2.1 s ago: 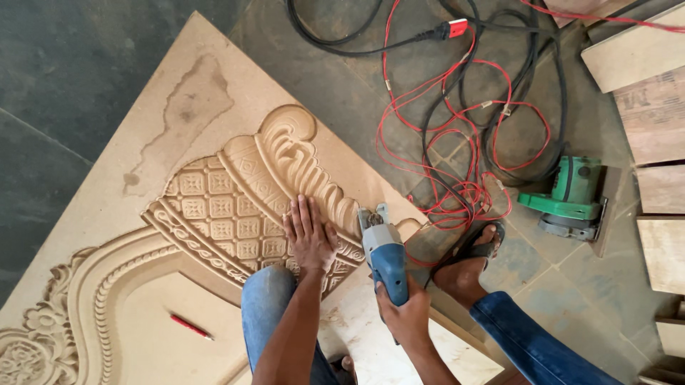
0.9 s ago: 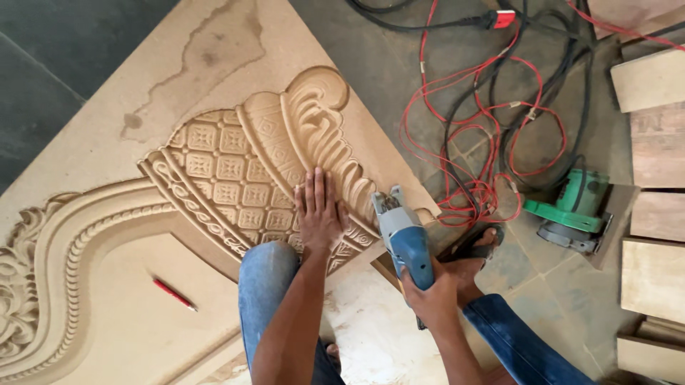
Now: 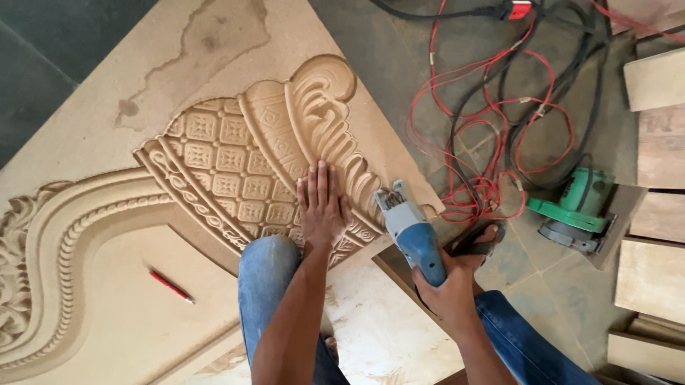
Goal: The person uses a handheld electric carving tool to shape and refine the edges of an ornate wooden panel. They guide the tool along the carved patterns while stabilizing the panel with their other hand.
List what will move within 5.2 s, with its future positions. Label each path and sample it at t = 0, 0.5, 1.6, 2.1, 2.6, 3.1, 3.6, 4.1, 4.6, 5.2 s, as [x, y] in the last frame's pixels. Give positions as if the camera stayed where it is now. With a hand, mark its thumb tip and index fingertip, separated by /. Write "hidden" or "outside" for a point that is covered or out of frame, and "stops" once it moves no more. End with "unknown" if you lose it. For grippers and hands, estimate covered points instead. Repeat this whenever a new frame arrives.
blue and grey electric jigsaw: [412, 233] [412, 230] [412, 226] [412, 225] [412, 224] [411, 223] [411, 224] [412, 219] stops
right hand: [415, 266]/[423, 255] [416, 265]/[423, 257] [418, 262]/[424, 255] [420, 260]/[428, 252] [419, 261]/[426, 252] [416, 259]/[423, 250] [418, 259]/[427, 254] [421, 256]/[428, 249] [421, 256]/[431, 246] [427, 255]/[435, 240]

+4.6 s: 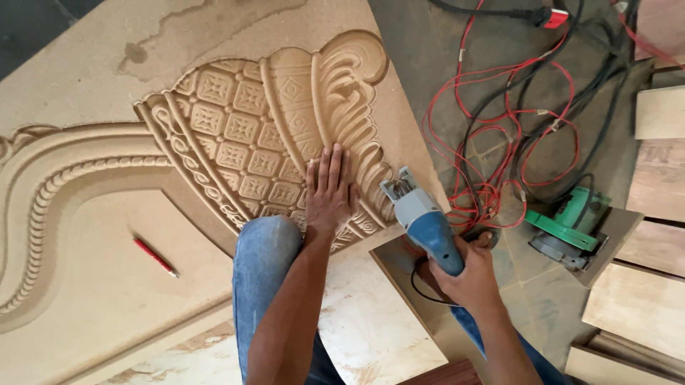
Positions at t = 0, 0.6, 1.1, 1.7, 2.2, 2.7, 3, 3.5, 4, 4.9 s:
left hand: [353, 183]/[345, 152] [352, 183]/[345, 152] [352, 183]/[344, 151] [349, 182]/[340, 152] [347, 183]/[336, 154] [339, 197]/[321, 174] [339, 201]/[320, 177] [339, 202]/[319, 178] [338, 202]/[318, 175] [341, 209]/[319, 186]
right hand: [430, 256]/[441, 248] [435, 256]/[444, 242] [434, 255]/[442, 233] [435, 253]/[445, 237] [434, 252]/[441, 233] [433, 255]/[440, 230] [437, 257]/[445, 237] [434, 257]/[442, 237] [435, 251]/[438, 226] [432, 255]/[434, 232]

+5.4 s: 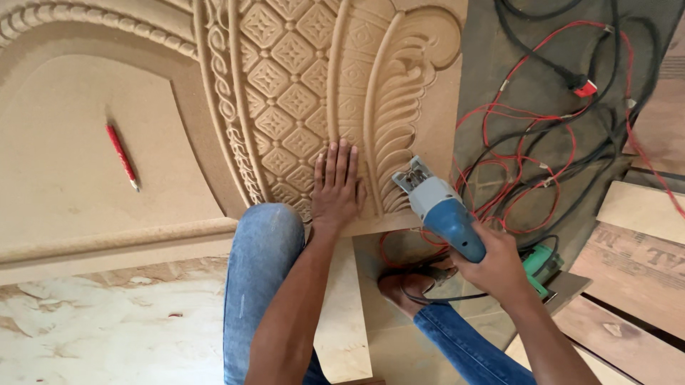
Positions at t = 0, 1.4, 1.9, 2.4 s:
right hand: [452, 252]/[464, 231] [467, 248]/[468, 221] stops

